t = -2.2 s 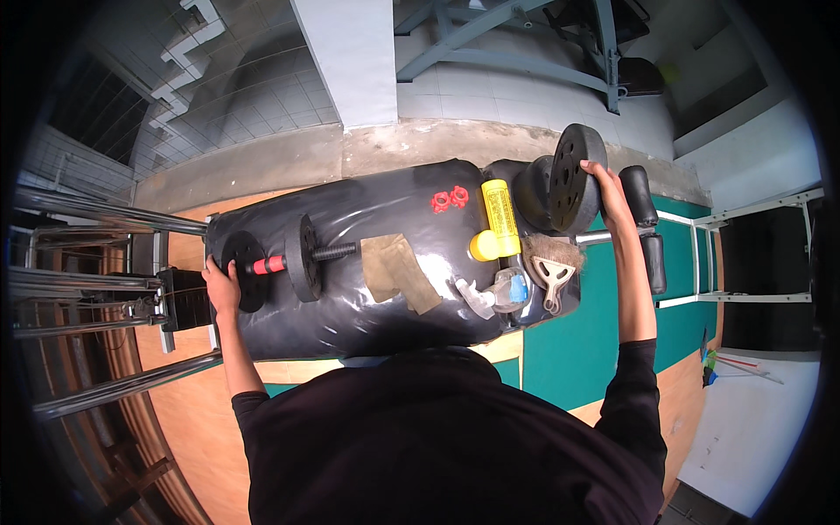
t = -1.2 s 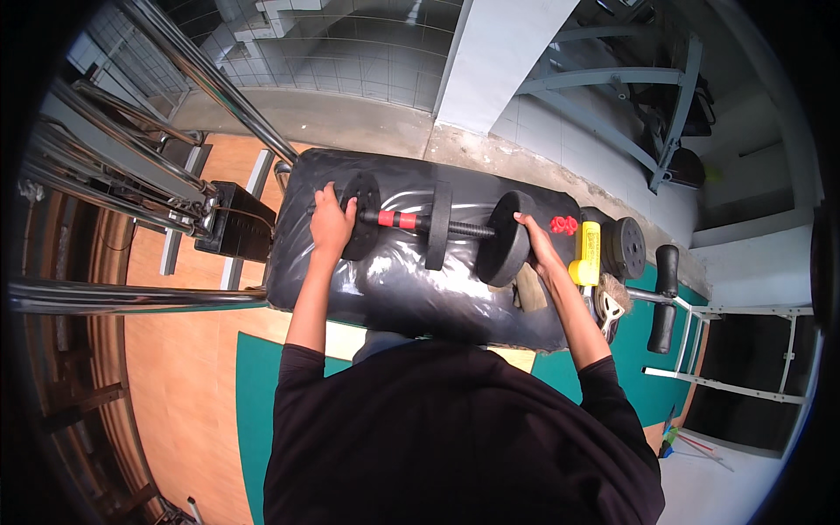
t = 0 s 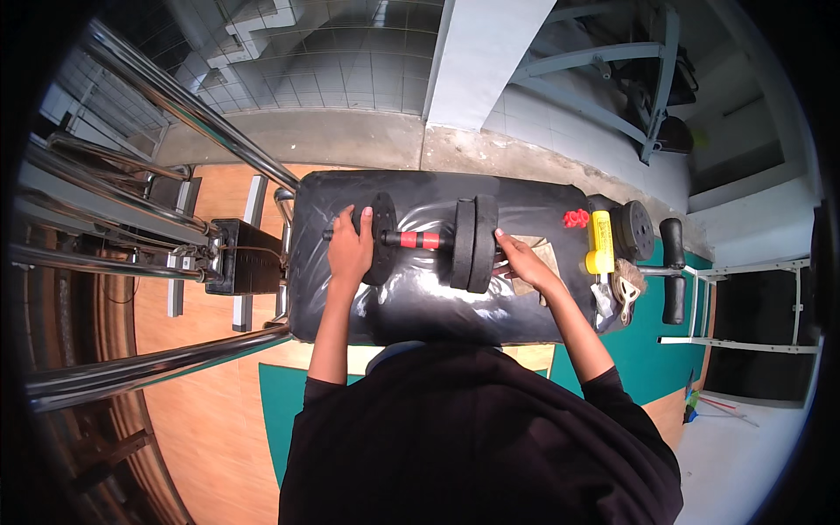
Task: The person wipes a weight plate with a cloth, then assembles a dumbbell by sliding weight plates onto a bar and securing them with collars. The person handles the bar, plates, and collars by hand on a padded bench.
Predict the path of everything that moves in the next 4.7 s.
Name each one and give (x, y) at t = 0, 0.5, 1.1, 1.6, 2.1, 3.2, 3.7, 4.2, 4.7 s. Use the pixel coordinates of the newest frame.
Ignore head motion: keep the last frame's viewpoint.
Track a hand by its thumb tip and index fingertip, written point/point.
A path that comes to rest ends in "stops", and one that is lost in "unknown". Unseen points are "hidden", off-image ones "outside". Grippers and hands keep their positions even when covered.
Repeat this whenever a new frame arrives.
black weight plate: (638, 228) (638, 228) (638, 228) (628, 230) (628, 232) (660, 234) (606, 244) (334, 297) (320, 235)
black weight plate: (379, 239) (372, 222) (372, 232) stops
left hand: (367, 210)/(347, 207) (415, 196)/(409, 182) (592, 224)/(590, 217) (621, 215)/(596, 205) (621, 219)/(598, 215) (649, 216)/(632, 203) (563, 228)/(535, 225) (302, 301)/(308, 306) (352, 249)/(324, 240)
right hand: (497, 230)/(488, 240) (510, 266)/(506, 261) (623, 282)/(620, 277) (635, 241)/(624, 247) (633, 237)/(621, 242) (669, 239)/(659, 242) (624, 219)/(610, 214) (337, 258)/(341, 227) (323, 206)/(328, 180)

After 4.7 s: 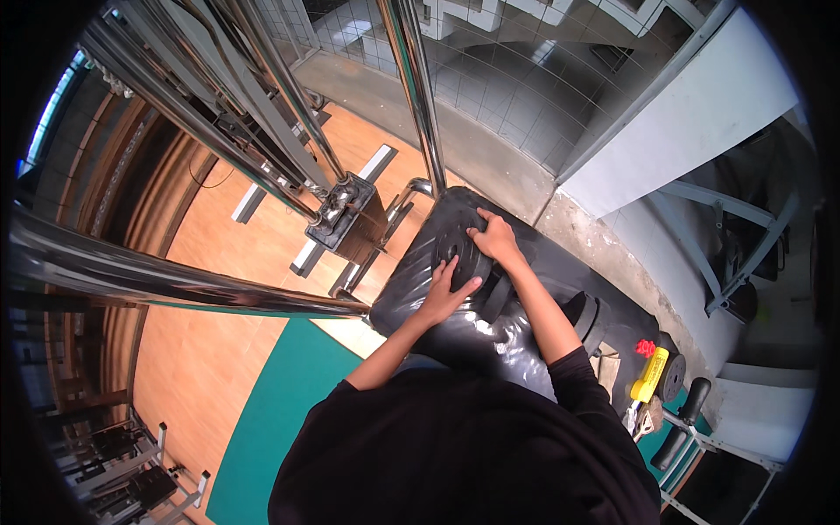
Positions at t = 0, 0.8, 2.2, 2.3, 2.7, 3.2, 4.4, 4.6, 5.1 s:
black weight plate: (587, 319) (581, 340) (583, 337) (586, 343) (586, 342) (581, 334) stops
black weight plate: (458, 256) (465, 229) (489, 273) (501, 282) (500, 283) (483, 274) stops
black weight plate: (572, 311) (567, 330) (570, 327) (571, 333) (571, 332) (565, 325) stops
left hand: (476, 283)/(448, 256) (446, 258)/(434, 231) (469, 260)/(476, 273) (480, 273)/(483, 282) (479, 273)/(481, 284) (463, 263)/(473, 277) (500, 365)/(490, 364) (505, 365)/(495, 365) (562, 372)/(557, 369)
right hand: (469, 230)/(481, 208) (514, 313)/(527, 295) (516, 308)/(522, 298) (518, 313)/(524, 302) (517, 311)/(523, 299) (512, 306)/(523, 285) (528, 410)/(538, 401) (556, 408)/(566, 400) (646, 390)/(662, 381)

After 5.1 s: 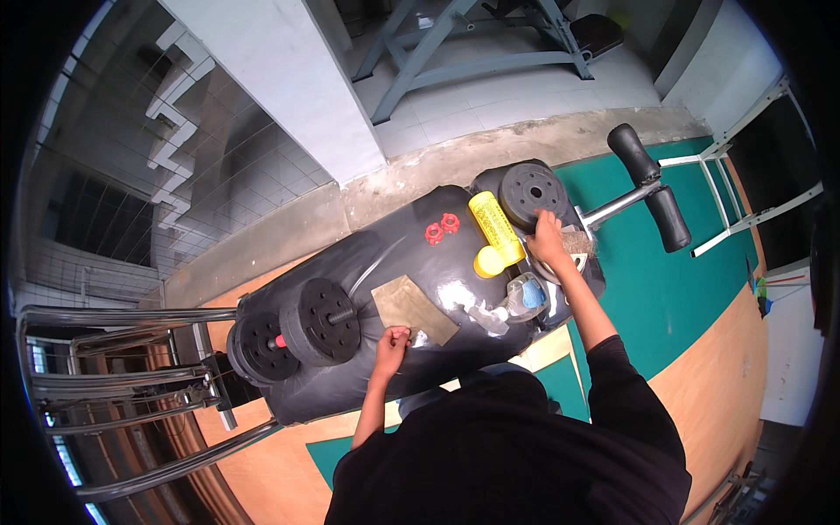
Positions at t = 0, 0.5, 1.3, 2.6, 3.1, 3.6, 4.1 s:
tan cloth: (415, 310) (415, 310) (415, 310) (415, 310) (415, 310) (399, 303) (428, 297)
left hand: (407, 332)/(406, 332) (411, 328)/(400, 333) (417, 339)/(413, 336) (499, 475)/(498, 470) (435, 428)/(437, 424) (404, 381)/(406, 376) (377, 366)/(382, 363)
right hand: (529, 238)/(535, 211) (525, 237)/(534, 192) (436, 284)/(422, 262) (423, 308)/(399, 288) (436, 362)/(433, 362) (401, 327)/(389, 307) (426, 296)/(415, 290)

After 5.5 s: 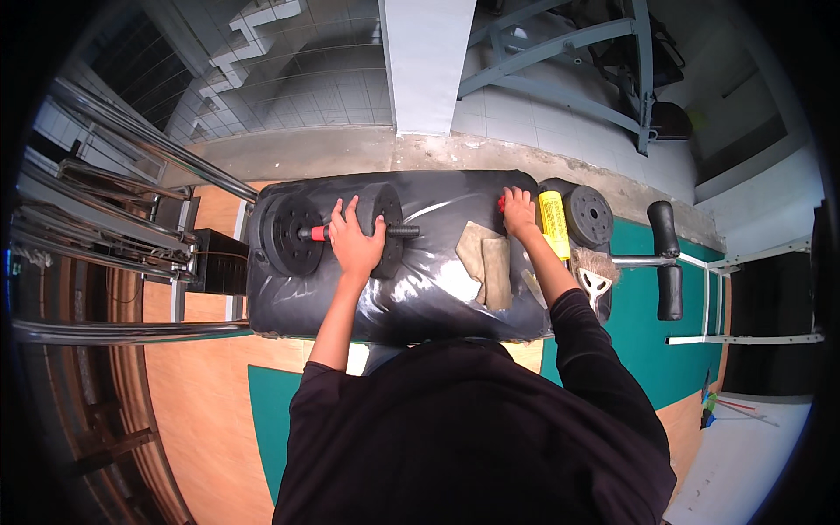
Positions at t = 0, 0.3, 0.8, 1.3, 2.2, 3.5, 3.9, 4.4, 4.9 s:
red spinlock collar: (504, 202) (488, 202) (424, 236) (422, 232) (418, 230) (399, 234) stops
right hand: (506, 214)/(505, 192) (491, 211)/(487, 195) (424, 242)/(426, 225) (422, 238)/(421, 223) (423, 237)/(423, 213) (415, 247)/(416, 216) (412, 233)/(417, 213) (400, 227)/(412, 225) (401, 224)/(409, 249)

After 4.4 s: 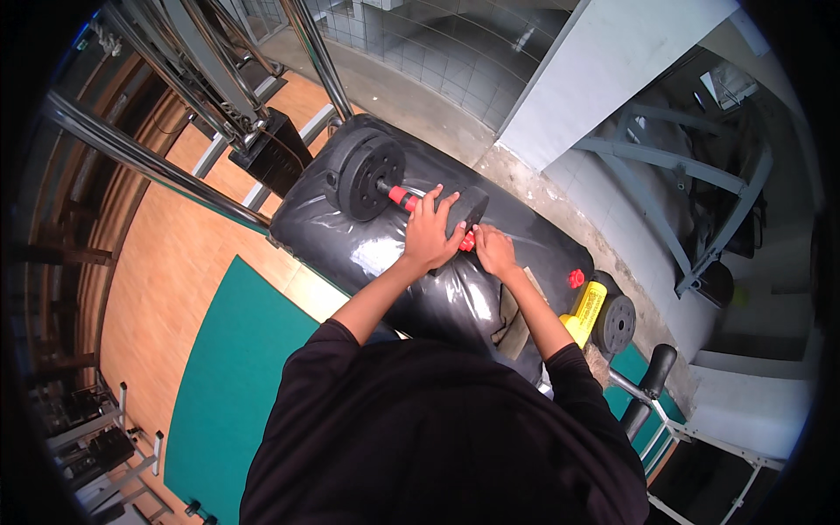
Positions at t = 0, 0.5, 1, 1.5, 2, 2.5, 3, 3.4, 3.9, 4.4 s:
left hand: (462, 224)/(456, 193) (463, 229)/(460, 198) (462, 228)/(460, 197) (461, 229)/(458, 199) (464, 234)/(461, 202) (465, 234)/(462, 203) (467, 233)/(463, 201) (463, 233)/(460, 201) (458, 244)/(457, 211) (454, 244)/(453, 210)
right hand: (469, 232)/(478, 236) (471, 230)/(462, 254) (473, 232)/(464, 252) (465, 245)/(475, 240) (470, 237)/(473, 246) (475, 232)/(464, 254) (465, 247)/(477, 241) (470, 238)/(472, 246) (468, 236)/(459, 264) (460, 249)/(468, 248)

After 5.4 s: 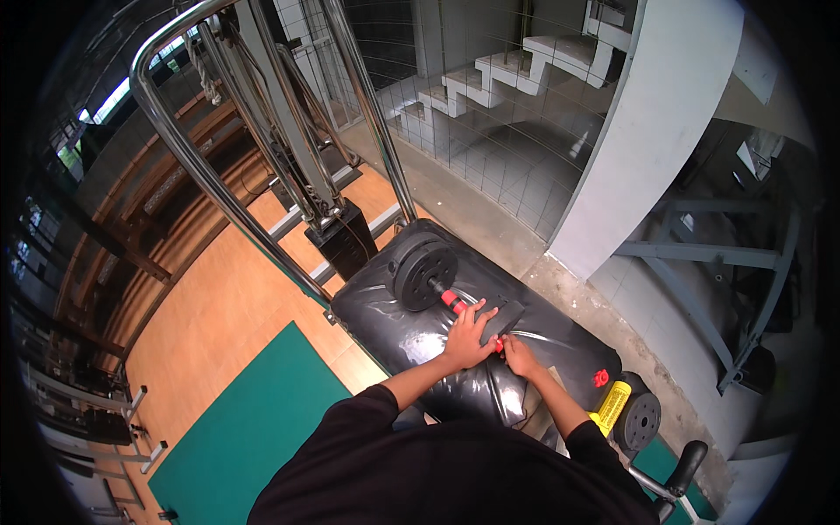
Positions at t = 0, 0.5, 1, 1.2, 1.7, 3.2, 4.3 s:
black weight plate: (413, 266) (413, 266) (413, 266) (413, 266) (413, 266) (412, 277) (423, 285)
black weight plate: (428, 278) (428, 278) (428, 278) (428, 278) (428, 278) (430, 290) (437, 302)
red spinlock collar: (601, 378) (601, 378) (601, 378) (601, 378) hidden (389, 287) (419, 284)
left hand: (493, 337)/(493, 307) (490, 338)/(491, 310) (488, 321)/(489, 305) (489, 312)/(489, 301) (476, 282)/(473, 275) (366, 265)/(381, 272) (406, 259)/(411, 265)
right hand: (503, 335)/(502, 345) (501, 334)/(493, 353) (513, 376)/(500, 379) (494, 405)/(481, 408) (577, 362)/(587, 357) (414, 248)/(430, 243) (431, 267)/(438, 261)

